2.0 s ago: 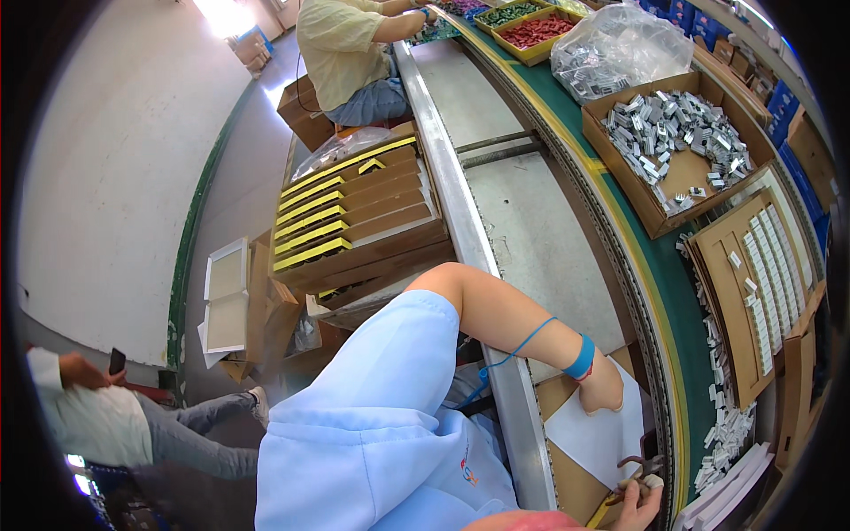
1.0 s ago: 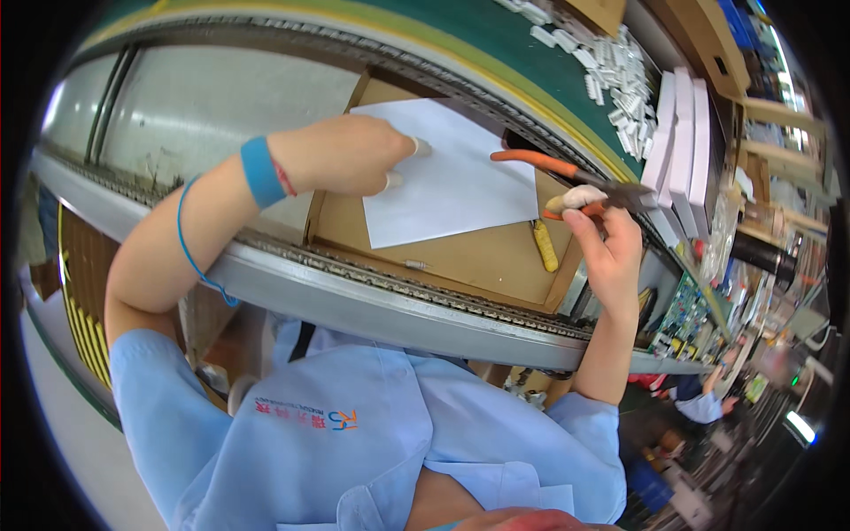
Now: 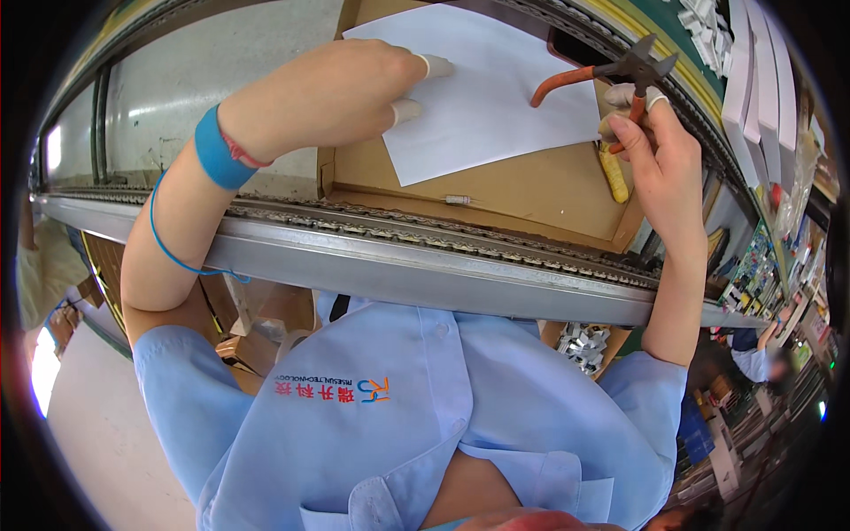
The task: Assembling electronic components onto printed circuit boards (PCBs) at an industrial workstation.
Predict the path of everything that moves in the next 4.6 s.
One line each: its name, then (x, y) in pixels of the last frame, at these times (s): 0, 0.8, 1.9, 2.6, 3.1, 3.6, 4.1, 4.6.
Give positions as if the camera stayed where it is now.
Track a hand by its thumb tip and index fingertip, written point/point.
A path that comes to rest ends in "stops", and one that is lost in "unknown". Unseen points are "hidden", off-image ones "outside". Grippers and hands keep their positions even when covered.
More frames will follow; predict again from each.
orange-handled cutting pliers: (619, 77) (541, 58) (502, 147) (522, 138) stops
left hand: (404, 105)/(446, 70) (382, 109)/(423, 75) (374, 106)/(416, 71) (374, 103)/(417, 70) (372, 105)/(414, 72) (366, 106)/(410, 71) stops
right hand: (616, 116)/(619, 102) (567, 131)/(580, 112) (556, 167)/(562, 160) (557, 175)/(558, 169) (551, 174)/(556, 167) unknown

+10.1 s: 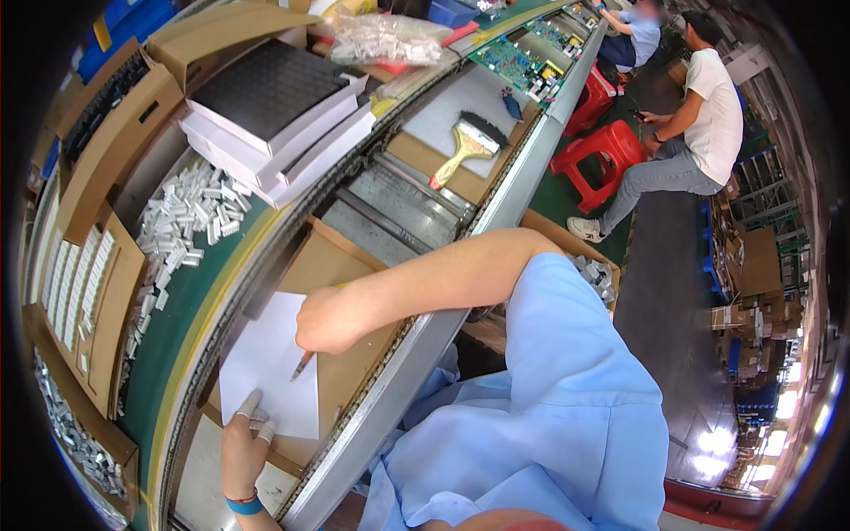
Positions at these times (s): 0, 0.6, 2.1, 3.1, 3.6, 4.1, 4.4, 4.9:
orange-handled cutting pliers: (304, 362) (304, 361) (304, 363) (304, 363) (303, 362) (317, 363) (320, 361) (322, 344)
left hand: (267, 430)/(255, 397) (272, 429)/(256, 399) (270, 431)/(255, 401) (270, 432)/(255, 401) (271, 433)/(255, 402) (271, 433)/(253, 403) (273, 421)/(260, 394) (260, 401)/(257, 396)
right hand: (329, 340)/(326, 339) (330, 343)/(325, 342) (328, 342)/(326, 340) (326, 342)/(326, 340) (326, 341)/(325, 340) (329, 345)/(329, 339) (337, 335)/(335, 334) (316, 311)/(309, 310)

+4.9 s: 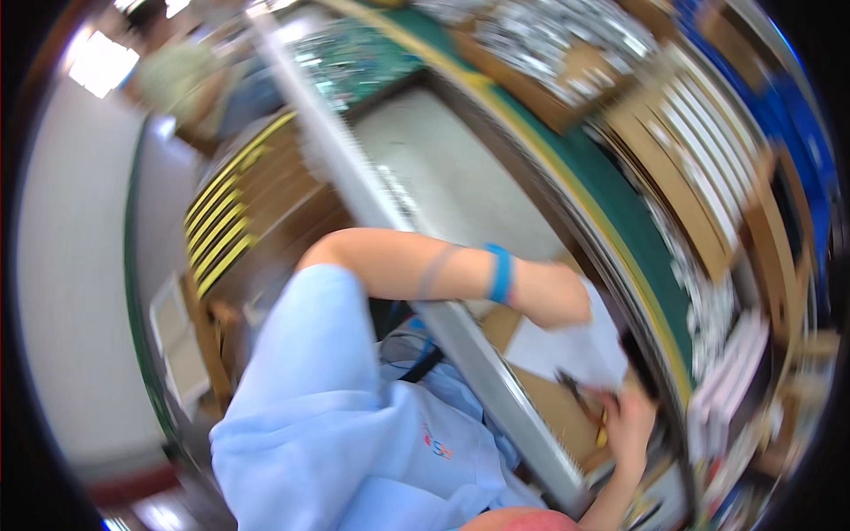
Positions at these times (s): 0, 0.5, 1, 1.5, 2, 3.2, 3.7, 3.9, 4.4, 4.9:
orange-handled cutting pliers: (579, 392) (590, 356) (590, 357) (601, 345) (585, 358) (603, 357) (610, 372) (610, 377) (598, 375) (594, 373)
green circuit board: (352, 60) (352, 60) (352, 60) (352, 60) (352, 60) (352, 60) (352, 60) (352, 60) (352, 60) (374, 76)
left hand: (560, 318)/(563, 315) (562, 308)/(564, 303) (570, 301)/(572, 294) (353, 318)/(350, 306) (342, 363)/(335, 385) (317, 181)/(322, 173) (328, 171)/(330, 149) (322, 178)/(329, 153) (313, 135)/(323, 123) (307, 72)/(310, 65)
right hand: (609, 401)/(612, 394) (591, 401)/(590, 385) (607, 381)/(608, 370) (616, 368)/(616, 360) (598, 389)/(601, 375) (620, 377)/(619, 371) (624, 388)/(625, 384) (618, 394)/(622, 389) (612, 386)/(617, 381) (610, 385)/(613, 379)

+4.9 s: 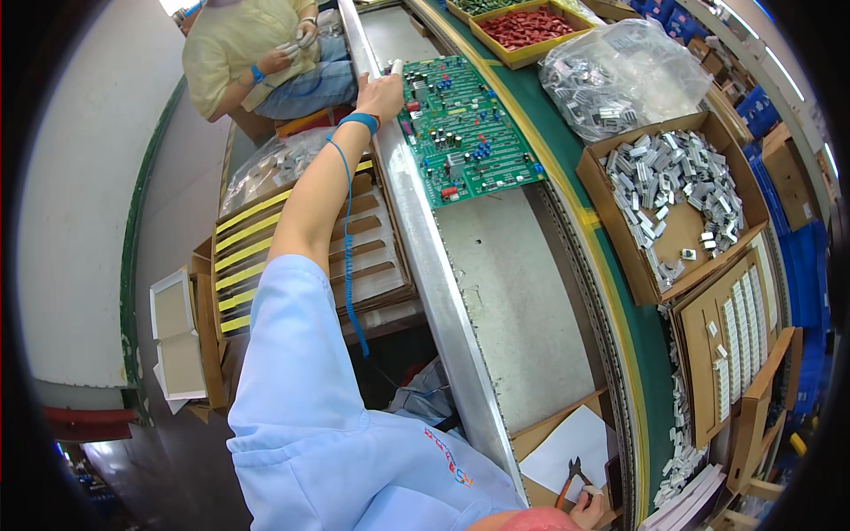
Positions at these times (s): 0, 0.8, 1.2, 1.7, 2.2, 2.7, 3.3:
orange-handled cutting pliers: (575, 478) (576, 472) (579, 464) (574, 486) (581, 501) (587, 498) (595, 495)
green circuit board: (462, 126) (496, 179) (538, 289) (562, 397) (566, 422) (565, 422) (581, 453)
left hand: (390, 92)/(394, 83) (405, 138)/(419, 111) (447, 240)/(465, 218) (475, 372)/(509, 349) (480, 399)/(522, 380) (471, 403)/(505, 396) (535, 398)/(574, 394)
right hand: (585, 492)/(589, 487) (588, 490)/(589, 487) (584, 490)/(590, 480) (586, 504)/(592, 493) (581, 517)/(593, 503) (583, 513)/(594, 501) (588, 519)/(597, 508)

